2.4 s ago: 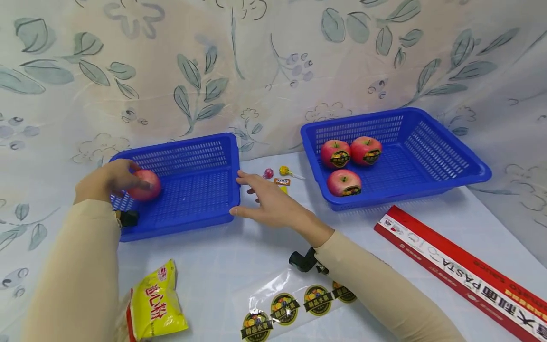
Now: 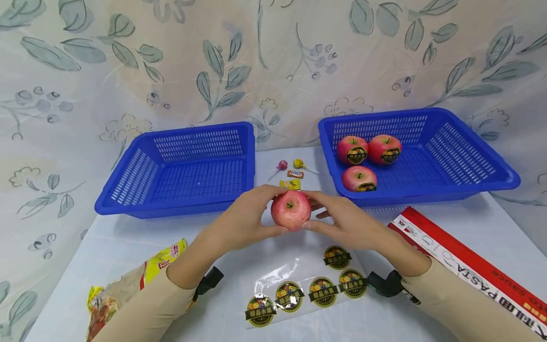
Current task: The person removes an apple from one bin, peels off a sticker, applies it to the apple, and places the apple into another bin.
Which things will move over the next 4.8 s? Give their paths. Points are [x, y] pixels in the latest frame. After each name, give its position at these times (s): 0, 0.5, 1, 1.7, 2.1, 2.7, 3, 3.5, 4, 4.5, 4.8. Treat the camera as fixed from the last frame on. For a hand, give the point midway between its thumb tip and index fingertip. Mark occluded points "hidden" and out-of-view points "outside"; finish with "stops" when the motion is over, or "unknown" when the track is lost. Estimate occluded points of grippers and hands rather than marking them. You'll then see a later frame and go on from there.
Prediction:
round black and gold sticker: [337, 257] [337, 257] [337, 257] [337, 257] [338, 261] [342, 266] [342, 257] [325, 257] [305, 246] [292, 231] [292, 228]
left hand: [290, 212] [292, 211] [288, 212] [313, 259] [317, 263] [317, 268] [314, 275] [311, 262] [294, 248] [282, 232] [281, 228]
right hand: [302, 210] [304, 211] [320, 223] [336, 255] [338, 257] [342, 257] [343, 248] [328, 250] [318, 253] [307, 233] [306, 229]

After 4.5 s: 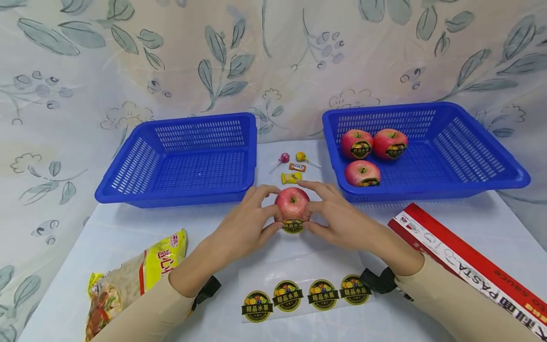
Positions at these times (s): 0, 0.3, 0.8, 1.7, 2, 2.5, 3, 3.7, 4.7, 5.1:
red apple: [292, 206] [292, 206] [293, 205] [291, 206] [290, 206] [293, 208] [314, 221] [384, 209] [402, 154] [400, 170]
round black and gold sticker: [292, 225] [292, 222] [294, 220] [292, 218] [292, 217] [293, 220] [315, 233] [392, 226] [414, 161] [408, 175]
left hand: [282, 226] [281, 223] [284, 220] [284, 222] [283, 222] [285, 222] [290, 217] [335, 184] [345, 174] [346, 175]
right hand: [308, 228] [307, 224] [308, 220] [297, 209] [298, 207] [294, 208] [316, 222] [382, 210] [405, 151] [403, 166]

